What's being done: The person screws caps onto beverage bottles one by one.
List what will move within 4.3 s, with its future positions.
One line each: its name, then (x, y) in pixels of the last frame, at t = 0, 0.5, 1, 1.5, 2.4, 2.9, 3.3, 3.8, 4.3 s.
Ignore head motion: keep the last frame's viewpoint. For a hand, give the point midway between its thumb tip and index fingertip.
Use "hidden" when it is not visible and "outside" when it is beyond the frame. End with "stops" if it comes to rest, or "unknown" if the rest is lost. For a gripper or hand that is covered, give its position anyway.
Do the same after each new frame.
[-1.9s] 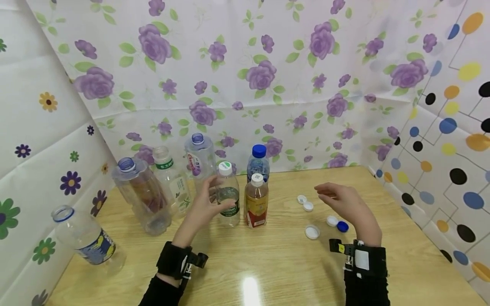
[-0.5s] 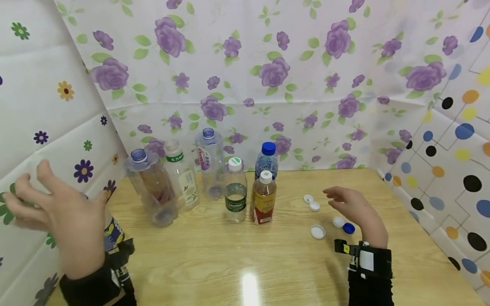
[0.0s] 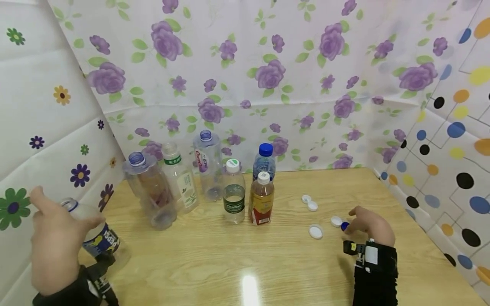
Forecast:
small clear bottle with blue and yellow label: (95, 235) (92, 227) (212, 214) (251, 229) (249, 232) (249, 224) stops
blue bottle cap: (345, 226) (345, 226) (345, 226) (345, 226) (345, 224) (345, 224) (345, 223) (345, 206) (295, 186)
left hand: (73, 201) (80, 207) (213, 198) (255, 207) stops
right hand: (341, 220) (345, 223) (342, 224) (339, 225) (339, 222) (339, 222) (337, 221) (335, 206) (287, 184)

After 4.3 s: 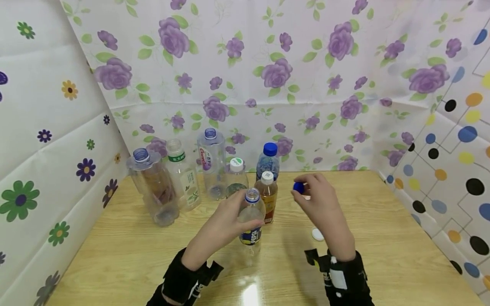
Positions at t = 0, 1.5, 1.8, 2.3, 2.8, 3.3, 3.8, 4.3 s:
blue bottle cap: (299, 187) (252, 191) stops
right hand: (290, 185) (249, 193) (250, 194) (248, 194) (244, 193) (245, 194) (243, 193) (249, 194)

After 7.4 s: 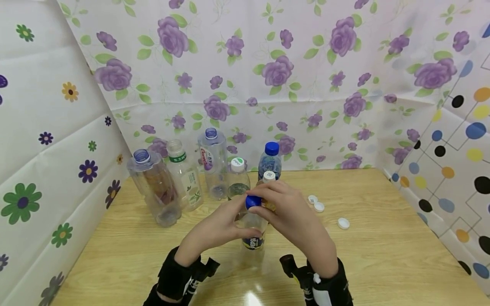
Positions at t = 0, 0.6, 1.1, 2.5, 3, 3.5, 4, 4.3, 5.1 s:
blue bottle cap: (253, 201) (257, 213) (255, 205) (258, 214) (258, 208) (260, 213) (263, 214) (262, 212) (256, 212)
left hand: (260, 210) (262, 216) (262, 214) (263, 215) (263, 216) (265, 220) (267, 223) (266, 220) (261, 219)
right hand: (246, 202) (252, 211) (248, 205) (255, 210) (250, 207) (256, 211) (259, 213) (259, 211) (251, 211)

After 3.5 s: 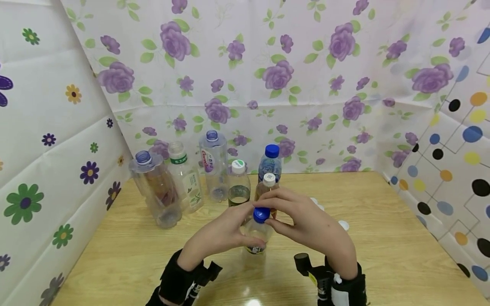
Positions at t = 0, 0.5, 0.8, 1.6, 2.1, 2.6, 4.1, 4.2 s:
small clear bottle with blue and yellow label: (256, 238) (258, 237) (258, 237) (257, 236) (255, 233) (256, 232) (245, 213) (244, 214)
blue bottle cap: (261, 214) (264, 214) (263, 212) (258, 213) (251, 208) (253, 205) (243, 183) (242, 182)
left hand: (265, 221) (268, 224) (267, 221) (262, 220) (259, 216) (261, 213) (242, 194) (240, 194)
right hand: (257, 212) (260, 214) (260, 212) (252, 212) (244, 206) (245, 204) (323, 181) (323, 182)

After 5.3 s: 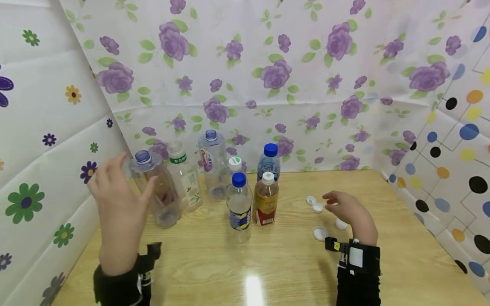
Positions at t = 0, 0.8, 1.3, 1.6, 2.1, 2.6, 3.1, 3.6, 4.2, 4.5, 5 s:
large clear unlabeled bottle: (156, 190) (157, 191) (160, 198) (178, 200) (223, 229) (254, 241) (264, 240) stops
white bottle cap with red print: (341, 224) (341, 224) (342, 223) (341, 217) (338, 204) (336, 190) (311, 176) (281, 190) (269, 204) stops
left hand: (143, 167) (145, 171) (153, 171) (171, 173) (219, 199) (252, 213) (263, 218) stops
right hand: (319, 201) (337, 215) (335, 218) (332, 221) (332, 216) (324, 186) (301, 176) (277, 194) (267, 209) (269, 211) (272, 208)

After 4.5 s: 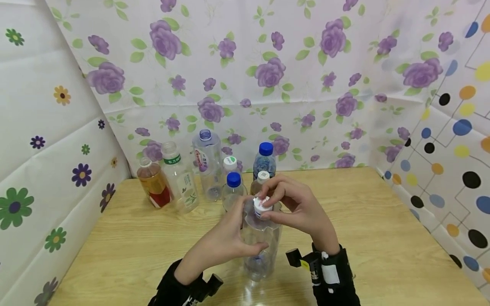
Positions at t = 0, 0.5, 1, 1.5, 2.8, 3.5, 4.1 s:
right hand: (264, 211) (267, 208) (268, 208) (268, 210) (258, 207) (256, 205) (260, 206)

